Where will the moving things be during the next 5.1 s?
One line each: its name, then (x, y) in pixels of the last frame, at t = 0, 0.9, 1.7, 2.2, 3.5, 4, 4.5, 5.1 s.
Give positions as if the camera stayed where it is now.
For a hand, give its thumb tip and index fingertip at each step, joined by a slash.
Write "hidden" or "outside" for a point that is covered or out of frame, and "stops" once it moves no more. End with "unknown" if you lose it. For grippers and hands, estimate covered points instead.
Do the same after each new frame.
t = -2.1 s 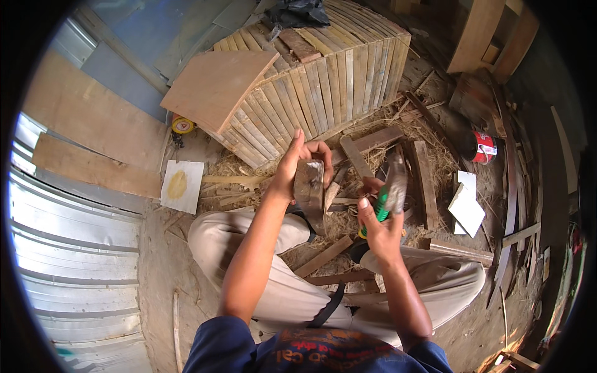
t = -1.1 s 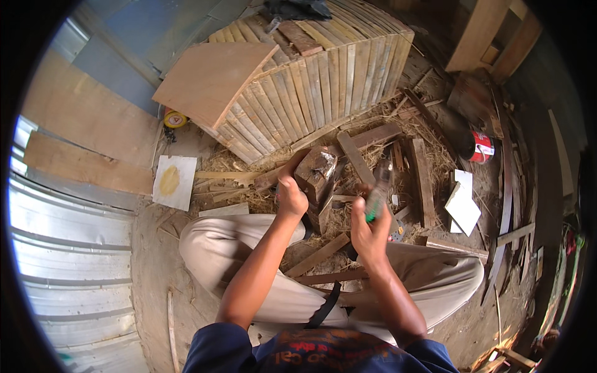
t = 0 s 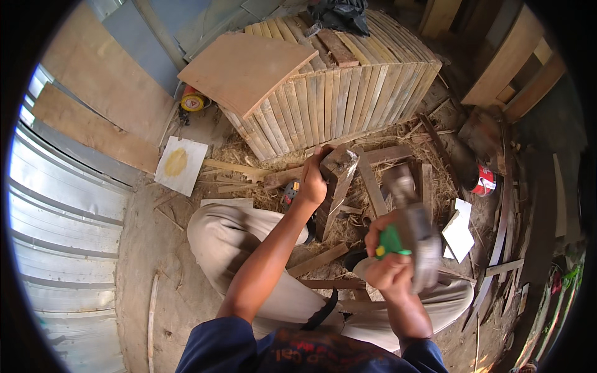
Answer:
claw hammer with green and yellow handle: (396, 239) (397, 198) (441, 216) (435, 246) (408, 195) (440, 205) (390, 190) (402, 194)
left hand: (318, 151)/(332, 146) (315, 141)/(335, 146) (324, 147)/(343, 153) (320, 147)/(338, 148) (323, 151)/(334, 150) (317, 157)/(315, 144) (315, 155)/(325, 149) (314, 160)/(332, 158)
right hand: (389, 247)/(382, 214) (390, 211)/(383, 201) (440, 227)/(409, 217) (429, 259)/(409, 222) (424, 198)/(394, 204) (448, 205)/(409, 205) (412, 184)/(380, 202) (420, 193)/(389, 206)

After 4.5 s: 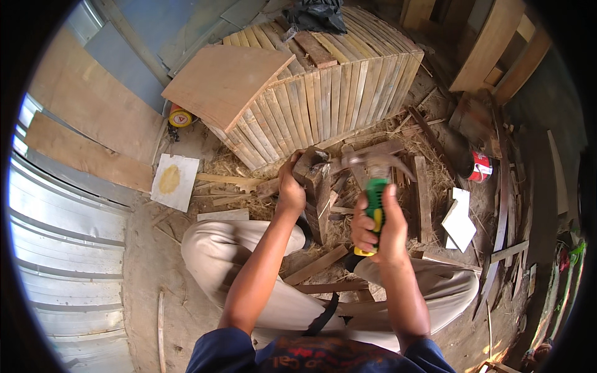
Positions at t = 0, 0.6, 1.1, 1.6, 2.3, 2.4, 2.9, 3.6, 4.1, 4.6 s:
claw hammer with green and yellow handle: (377, 190) (390, 193) (398, 208) (363, 205) (380, 202) (377, 201) (389, 211) (379, 220) (383, 221) (385, 202)
dark wooden beam with white patch and nails: (316, 185) (322, 190) (312, 186) (321, 193) (317, 192) (318, 193) (337, 200) (310, 187) (321, 193) (330, 189)
left hand: (300, 160)/(311, 153) (300, 166)/(318, 162) (284, 157)/(308, 153) (290, 157)/(309, 156) (271, 157)/(312, 156) (272, 158)/(312, 158) (301, 166)/(344, 171) (294, 168)/(295, 150) (305, 176)/(320, 160) (314, 183)/(338, 169)
right hand: (400, 182)/(367, 204) (409, 189)/(378, 206) (418, 211)/(380, 220) (379, 200)/(346, 223) (379, 207)/(370, 207) (368, 211)/(367, 209) (372, 209)/(376, 206) (384, 222)/(382, 208) (370, 233)/(377, 215) (368, 206)/(373, 201)

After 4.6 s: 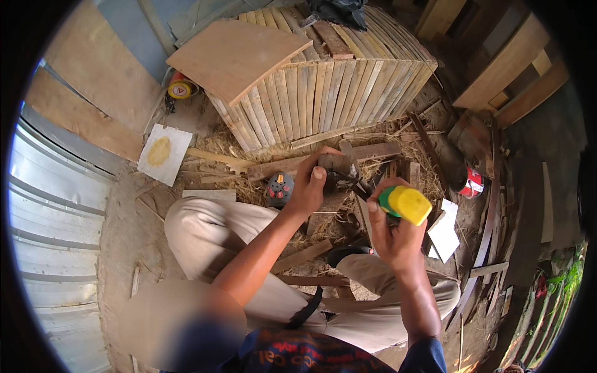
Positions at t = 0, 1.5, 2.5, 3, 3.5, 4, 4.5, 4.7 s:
claw hammer with green and yellow handle: (390, 200) (395, 153) (375, 159) (357, 149) (370, 142) (349, 133) (446, 151) (428, 180)
dark wooden beam with white patch and nails: (332, 179) (356, 186) (350, 186) (356, 195) (353, 183) (349, 185) (332, 179) (318, 179)
left hand: (319, 170)/(342, 160) (352, 193)/(359, 176) (351, 197)/(351, 174) (376, 221)/(366, 175) (368, 202)/(363, 169) (378, 211)/(361, 168) (357, 180)/(344, 155) (325, 159)/(317, 137)
right hand: (372, 201)/(378, 196) (374, 166)/(389, 159) (357, 167)/(378, 156) (348, 166)/(370, 152) (349, 158)/(367, 148) (331, 156)/(351, 140) (422, 153)/(430, 157) (433, 168)/(428, 170)

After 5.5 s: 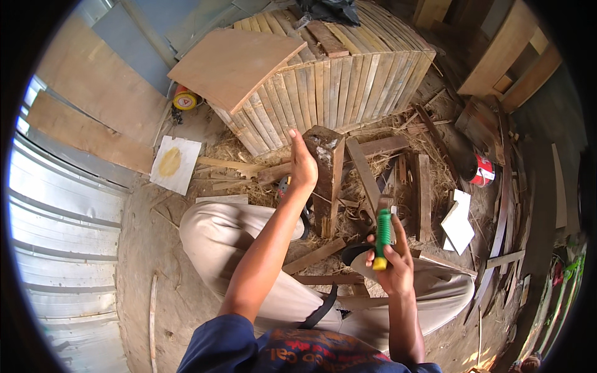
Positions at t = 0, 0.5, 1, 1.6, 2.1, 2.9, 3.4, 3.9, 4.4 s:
claw hammer with green and yellow handle: (384, 222) (390, 249) (355, 190) (361, 230) (357, 207) (365, 212) (366, 222) (374, 164) (419, 172)
dark wooden beam with white patch and nails: (326, 173) (332, 174) (329, 172) (334, 174) (331, 171) (327, 168) (335, 164) (348, 161) (347, 161)
left hand: (287, 134)/(290, 129) (286, 137)/(299, 130) (290, 135)/(319, 132) (291, 135)/(319, 133) (296, 133)/(332, 139) (291, 136)/(313, 157) (298, 135)/(315, 159) (313, 137)/(331, 156) (314, 138)/(330, 161)
right hand: (386, 244)/(385, 221) (362, 246)/(362, 235) (341, 201)/(341, 199) (331, 214)/(332, 215) (328, 207)/(332, 206) (338, 204)/(343, 201) (345, 203)/(351, 195) (357, 177)/(372, 179) (389, 186)/(386, 177)

